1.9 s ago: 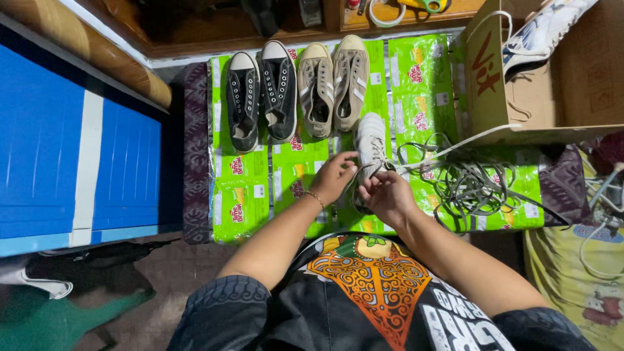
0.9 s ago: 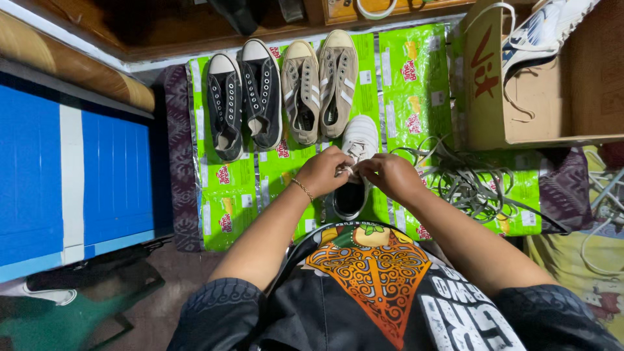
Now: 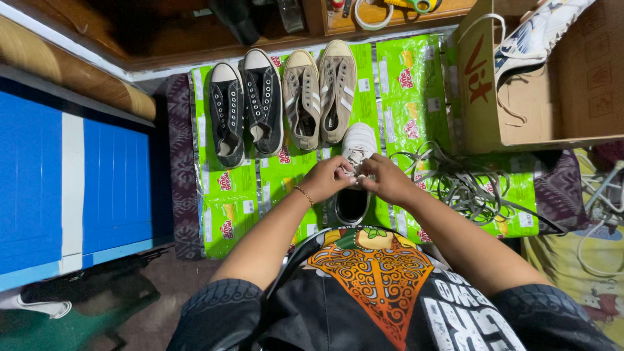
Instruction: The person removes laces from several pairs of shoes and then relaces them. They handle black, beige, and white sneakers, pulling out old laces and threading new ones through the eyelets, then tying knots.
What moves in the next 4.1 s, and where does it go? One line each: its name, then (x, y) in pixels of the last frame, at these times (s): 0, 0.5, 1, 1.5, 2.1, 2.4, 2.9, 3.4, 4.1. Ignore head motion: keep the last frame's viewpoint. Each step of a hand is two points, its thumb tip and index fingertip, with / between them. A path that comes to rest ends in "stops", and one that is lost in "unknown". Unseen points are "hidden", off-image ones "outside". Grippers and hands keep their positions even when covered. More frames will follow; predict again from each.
white sneaker: (356, 173) (358, 167) (364, 176) (368, 165) (364, 166) stops
white shoelace: (355, 170) (358, 167) (364, 173) (365, 164) (363, 165) (363, 167) (362, 167) (360, 165) (361, 158)
left hand: (351, 181)/(346, 173) (343, 168)/(341, 168) (344, 174)/(342, 179) (297, 155)/(302, 163) (263, 155)/(267, 164) (256, 155)/(261, 162) (253, 153)/(258, 162) (288, 159)/(281, 152) (355, 167)/(356, 163)
right hand: (365, 181)/(364, 173) (381, 166)/(375, 168) (376, 174)/(376, 183) (411, 163)/(405, 167) (423, 160)/(419, 166) (412, 167)/(410, 173) (440, 157)/(439, 165) (437, 156)/(441, 150) (366, 171)/(368, 165)

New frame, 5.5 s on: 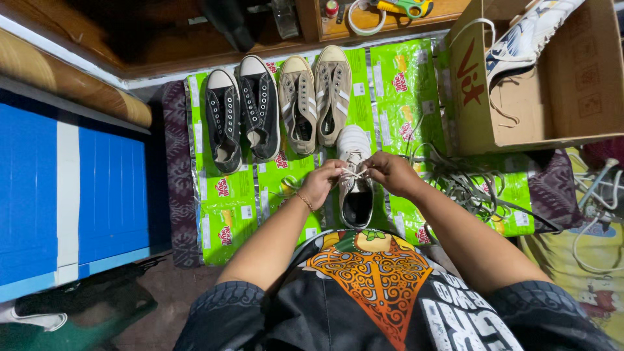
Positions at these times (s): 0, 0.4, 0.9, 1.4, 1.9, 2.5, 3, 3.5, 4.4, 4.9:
white shoelace: (355, 172) (356, 169) (353, 170) (354, 169) (352, 168) (356, 172) (357, 172) (362, 167) (354, 163) (356, 159)
left hand: (337, 171)/(344, 168) (352, 178)/(345, 177) (333, 164)/(334, 169) (344, 171)/(339, 177) (327, 165)/(327, 171) (343, 175)/(345, 181) (330, 178)/(330, 182) (321, 174)/(323, 177) (347, 179)/(342, 169) (345, 171)/(341, 171)
right hand: (369, 173)/(366, 170) (362, 176)/(369, 175) (374, 161)/(365, 168) (358, 177)/(356, 179) (392, 156)/(391, 159) (380, 168)/(377, 174) (415, 156)/(410, 160) (402, 164)/(400, 172) (367, 172)/(362, 162) (374, 163)/(373, 160)

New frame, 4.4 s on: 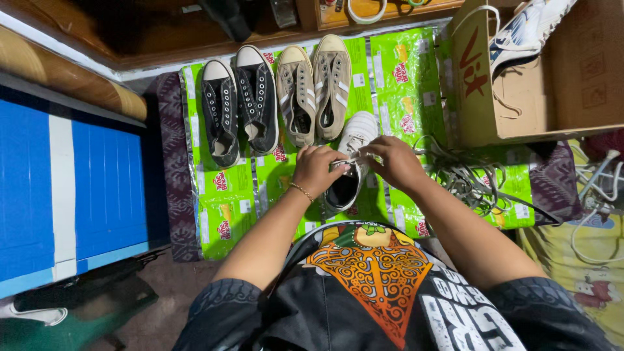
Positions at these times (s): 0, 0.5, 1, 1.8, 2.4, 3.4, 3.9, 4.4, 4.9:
white shoelace: (355, 153) (357, 148) (364, 151) (356, 146) (360, 150) (339, 162) (349, 159) (359, 152) (353, 155)
left hand: (348, 169)/(343, 159) (346, 161)/(341, 161) (349, 164)/(345, 162) (342, 164)/(341, 156) (340, 167)/(346, 153) (264, 156)/(267, 163) (318, 157)/(314, 144) (358, 169)/(356, 170) (349, 178)/(348, 172)
right hand: (368, 162)/(364, 152) (375, 153)/(374, 149) (400, 151)/(402, 150) (346, 168)/(349, 160) (386, 136)/(390, 135) (367, 179)/(375, 156) (365, 177)/(380, 162) (363, 183)/(374, 165) (361, 180)/(371, 175)

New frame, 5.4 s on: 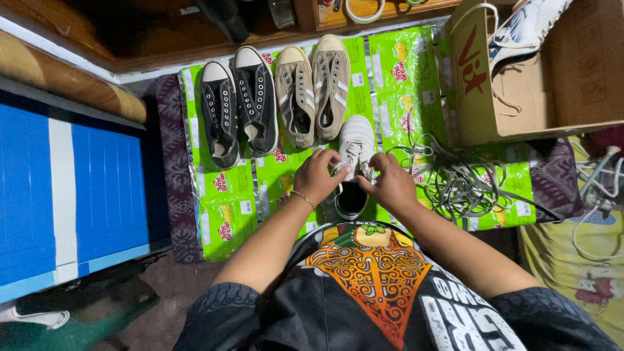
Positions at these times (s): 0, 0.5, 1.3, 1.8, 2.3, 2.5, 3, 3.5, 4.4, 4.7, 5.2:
white shoelace: (351, 159) (353, 156) (366, 159) (353, 156) (358, 153) (353, 152) (354, 153) (351, 154) (346, 150) (357, 156) (348, 154)
left hand: (347, 171)/(337, 162) (340, 165)/(347, 153) (354, 160)/(354, 160) (344, 150)/(341, 148) (353, 155)/(353, 157) (345, 147)/(342, 140) (346, 158)/(341, 156) (333, 144)/(326, 152) (314, 138)/(308, 131) (354, 160)/(355, 154) (322, 146)/(328, 143)
right hand: (359, 180)/(372, 167) (369, 172)/(375, 156) (367, 176)/(367, 158) (366, 177)/(366, 158) (364, 179)/(366, 160) (366, 179)/(371, 160) (364, 174)/(373, 162) (367, 170)/(376, 160) (368, 176)/(379, 167) stops

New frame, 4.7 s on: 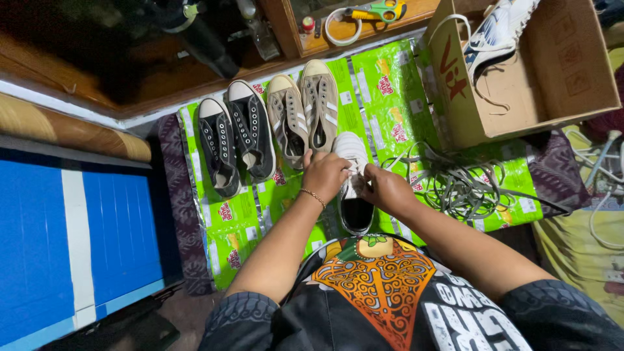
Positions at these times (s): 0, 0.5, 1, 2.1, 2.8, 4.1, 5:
white shoelace: (352, 170) (342, 168) (332, 167) (346, 164) (349, 162) (350, 168) (331, 179)
left hand: (349, 174)/(349, 168) (317, 163)/(322, 160) (274, 148)/(275, 145) (350, 185)/(350, 177) (352, 177)/(352, 173) (343, 169)/(340, 164) (271, 147)/(265, 146)
right hand: (363, 191)/(369, 178) (361, 189)/(370, 178) (360, 191)/(369, 178) (361, 175)/(365, 174) (355, 186)/(362, 171) (364, 187)/(364, 175) (363, 187)/(365, 177)

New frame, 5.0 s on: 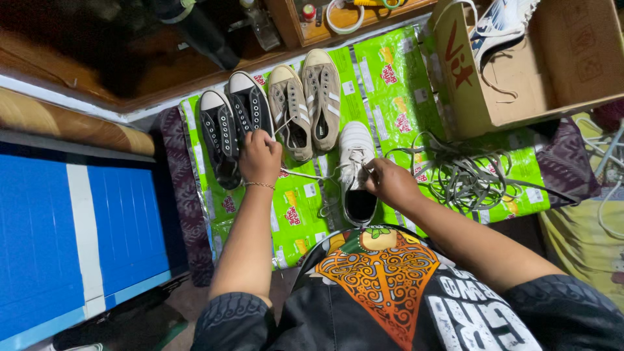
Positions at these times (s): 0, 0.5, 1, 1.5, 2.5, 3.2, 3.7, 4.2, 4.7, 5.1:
white shoelace: (333, 174) (346, 165) (352, 159) (353, 161) (354, 163) (358, 168) (360, 172) (365, 166) (373, 164) (370, 165)
left hand: (273, 142)/(267, 141) (350, 182)/(338, 158) (342, 179)/(347, 162) (344, 181)/(350, 164) (342, 185)/(347, 170) stops
right hand: (366, 181)/(368, 171) (362, 170)/(358, 166) (362, 169)/(364, 160) (365, 171)/(364, 161) (355, 173)/(361, 171) (366, 172)/(368, 174) (376, 167)/(378, 175) (407, 150)/(405, 159) (449, 126)/(446, 134) (432, 140)/(428, 146)

